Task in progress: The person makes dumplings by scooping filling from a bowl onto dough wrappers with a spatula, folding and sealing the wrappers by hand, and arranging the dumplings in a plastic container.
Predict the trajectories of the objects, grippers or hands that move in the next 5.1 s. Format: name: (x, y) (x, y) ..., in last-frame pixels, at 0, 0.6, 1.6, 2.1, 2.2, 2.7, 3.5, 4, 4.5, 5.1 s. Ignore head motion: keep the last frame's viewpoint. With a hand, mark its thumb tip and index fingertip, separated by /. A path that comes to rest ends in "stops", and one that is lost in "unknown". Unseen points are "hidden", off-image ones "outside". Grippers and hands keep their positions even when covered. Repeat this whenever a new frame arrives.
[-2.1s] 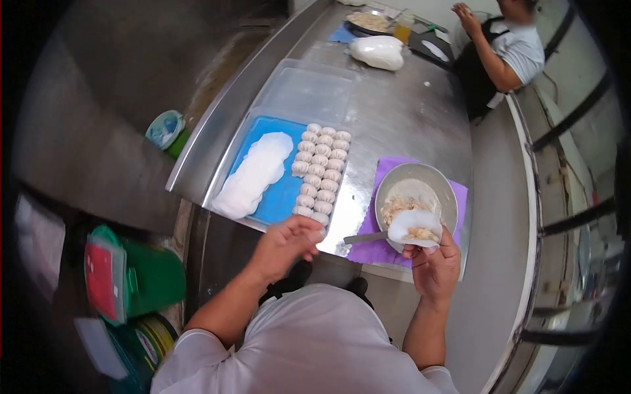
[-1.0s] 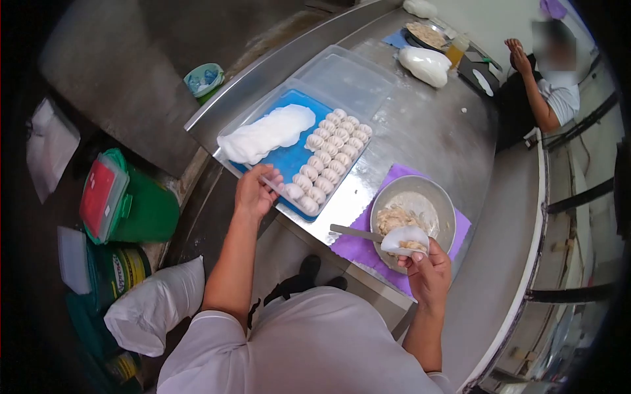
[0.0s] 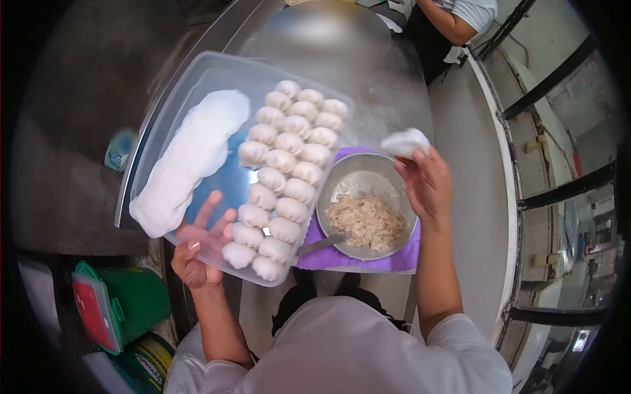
clear plastic container of dumplings: (242, 165) (481, 217) (529, 255) (527, 260) (530, 259) (491, 276) (514, 311) (511, 311) (504, 310) (497, 306)
dumpling wrapper with filling: (405, 143) (530, 234) hidden hidden hidden (547, 292) (521, 358) (522, 358) (523, 358) (527, 356)
left hand: (195, 245)/(187, 190) (452, 262)/(450, 215) (503, 279)/(508, 243) (511, 279)/(513, 249) (512, 279)/(515, 250) (503, 271)/(509, 270) (509, 325)/(509, 329) (508, 323)/(508, 325) (512, 311)/(512, 310) (509, 293)/(511, 288)
right hand: (420, 151)/(410, 137) (534, 242)/(534, 231) (536, 249)/(533, 239) (537, 244)/(533, 236) (539, 244)/(535, 236) (545, 299)/(544, 292) (519, 360)/(522, 354) (519, 360)/(523, 354) stops

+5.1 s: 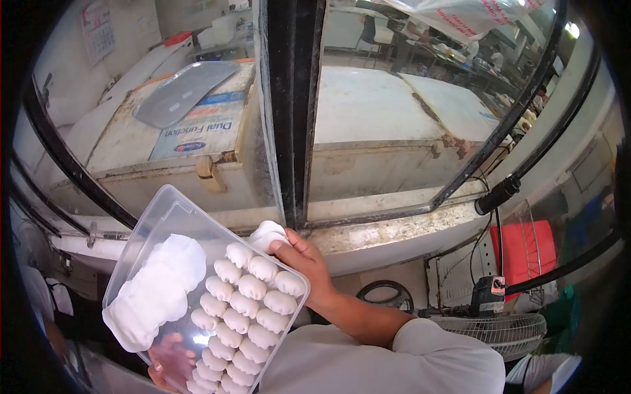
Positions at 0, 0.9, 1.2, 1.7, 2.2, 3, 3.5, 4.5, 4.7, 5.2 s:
clear plastic container of dumplings: (205, 300) (207, 298) (209, 299) (206, 301) (198, 307) (174, 337) (168, 365) hidden hidden outside
dumpling wrapper with filling: (268, 236) (271, 234) (270, 232) (266, 232) (265, 232) hidden hidden outside outside outside
left hand: (173, 323)/(178, 298) (161, 358)/(156, 326) (162, 365)/(157, 331) (165, 371)/(163, 340) (166, 373)/(161, 334) (170, 380)/(150, 339) outside/(169, 392) unknown
right hand: (276, 244)/(263, 236) (280, 241)/(271, 233) (279, 239)/(269, 232) (274, 237)/(265, 230) (272, 242)/(261, 232) (243, 246)/(224, 250) (173, 259)/(166, 273) outside outside outside

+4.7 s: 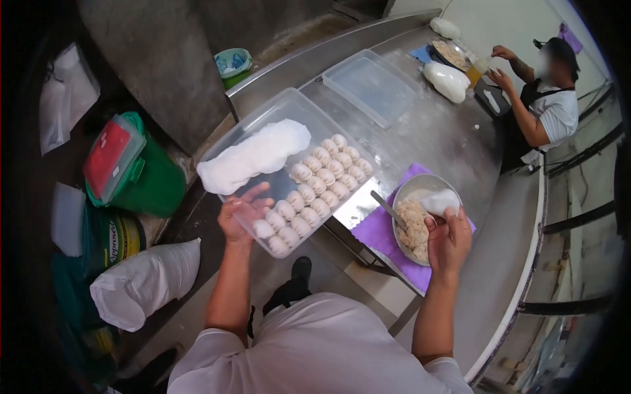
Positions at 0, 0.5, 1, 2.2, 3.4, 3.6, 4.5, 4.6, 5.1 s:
clear plastic container of dumplings: (287, 171) (306, 148) (320, 140) stops
dumpling wrapper with filling: (440, 202) (424, 222) (397, 190) (343, 143) (340, 152) (334, 149) (330, 141) stops
left hand: (235, 203)/(243, 177) (275, 157)/(279, 162) (290, 149)/(285, 166) (355, 170)/(362, 143) (351, 177)/(360, 154) (347, 173)/(353, 153) (337, 159)/(345, 142) (337, 155)/(343, 137) (331, 156)/(339, 137)
right hand: (452, 211)/(448, 197) (437, 230)/(434, 214) (407, 195)/(400, 181) (359, 175)/(387, 149) (361, 166)/(365, 159) (355, 166)/(360, 160) (343, 157)/(347, 150) (342, 157)/(347, 150) (339, 150)/(344, 145)

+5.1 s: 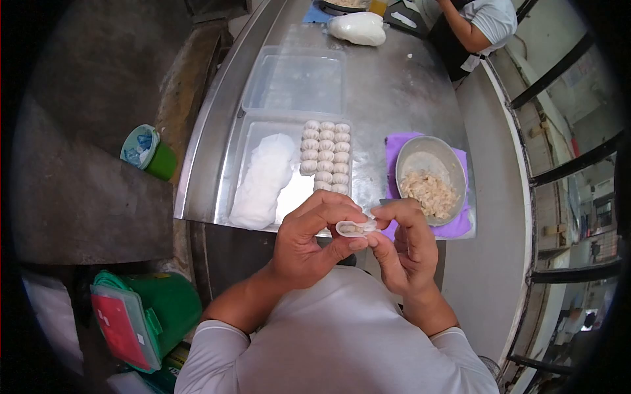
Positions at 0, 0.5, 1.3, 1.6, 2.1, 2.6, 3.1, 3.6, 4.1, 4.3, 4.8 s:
dumpling wrapper with filling: (356, 228) (370, 232) (364, 242) (319, 241) (314, 218) (298, 201) (310, 177) (309, 176) (310, 177) (312, 175) hidden
left hand: (364, 242)/(359, 216) (383, 248)/(375, 224) (360, 240)/(358, 229) (310, 230)/(320, 223) (304, 221)/(314, 202) (303, 210)/(300, 190) (307, 182)/(311, 170) (308, 184)/(308, 168) (309, 185)/(303, 170) (311, 183)/(305, 167) (229, 215)/(222, 209)
right hand: (371, 233)/(374, 226) (384, 238)/(389, 231) (371, 240)/(372, 230) (327, 245)/(327, 233) (322, 214)/(323, 221) (330, 204)/(325, 214) (331, 225)/(332, 227) (332, 227)/(334, 228) (329, 226)/(332, 228) (323, 222)/(326, 223) (270, 170)/(273, 168)

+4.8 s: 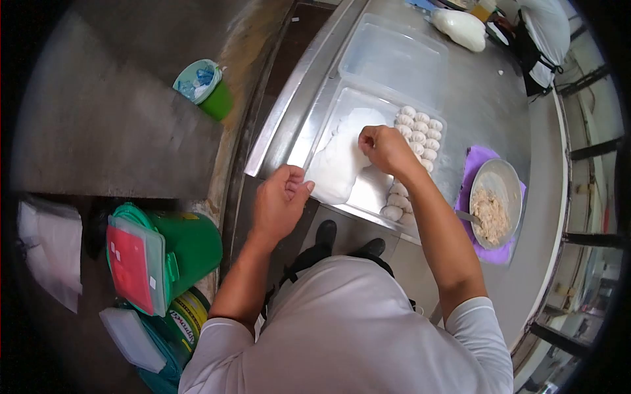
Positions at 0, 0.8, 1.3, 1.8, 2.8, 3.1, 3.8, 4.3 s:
dumpling wrapper with filling: hidden hidden (344, 147) (399, 131) (482, 270) (481, 264) (489, 260) (491, 258)
metal spatula: (468, 218) (468, 218) (468, 218) (473, 220) (483, 224) (478, 222) (482, 249) (487, 257)
left hand: (310, 185)/(302, 175) (319, 190)/(314, 181) (334, 184)/(344, 168) (342, 184)/(344, 165) (482, 231)/(487, 223) (478, 231)/(481, 225) (474, 256)/(483, 252) (479, 262)/(487, 257)
right hand: (363, 146)/(365, 145) (347, 148)/(347, 145) (352, 148)/(359, 143) (412, 125)/(408, 120) (494, 270)/(488, 258) (493, 264)/(487, 254) (503, 260)/(496, 248) (505, 258)/(498, 245)

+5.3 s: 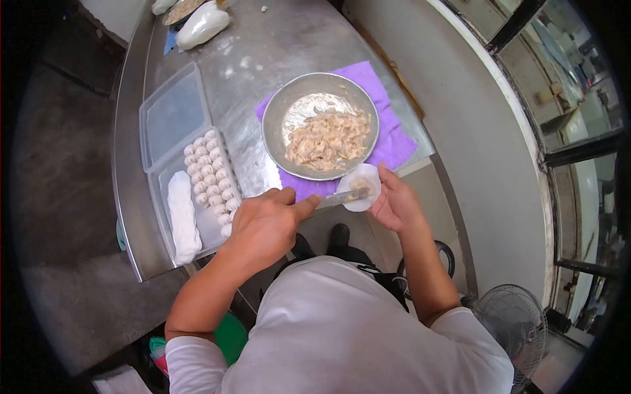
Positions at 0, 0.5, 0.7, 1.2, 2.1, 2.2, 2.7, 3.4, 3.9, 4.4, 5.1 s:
dumpling wrapper with filling: (359, 187) (358, 187) (348, 189) (271, 211) (167, 317) (164, 320) (156, 324) (158, 318) (157, 312) (168, 307) (192, 286)
metal spatula: (341, 198) (319, 183) (310, 169) (262, 191) stops
left hand: (292, 220)/(317, 197) (280, 214)/(300, 195) (291, 189)/(293, 173) (247, 223)/(257, 205) (182, 318)/(157, 304) (183, 322)/(159, 310) (172, 331)/(152, 313) (170, 326)/(157, 313) (162, 320)/(150, 305) (175, 314)/(165, 298) (191, 290)/(183, 278)
right hand: (383, 162)/(357, 166) (376, 166)/(355, 167) (366, 169)/(347, 166) (291, 231)/(270, 191) (181, 314)/(169, 302) (171, 319)/(162, 306) (161, 326)/(157, 321) (163, 322)/(156, 316) (166, 318)/(163, 311) (169, 314)/(167, 307) (198, 290)/(194, 278)

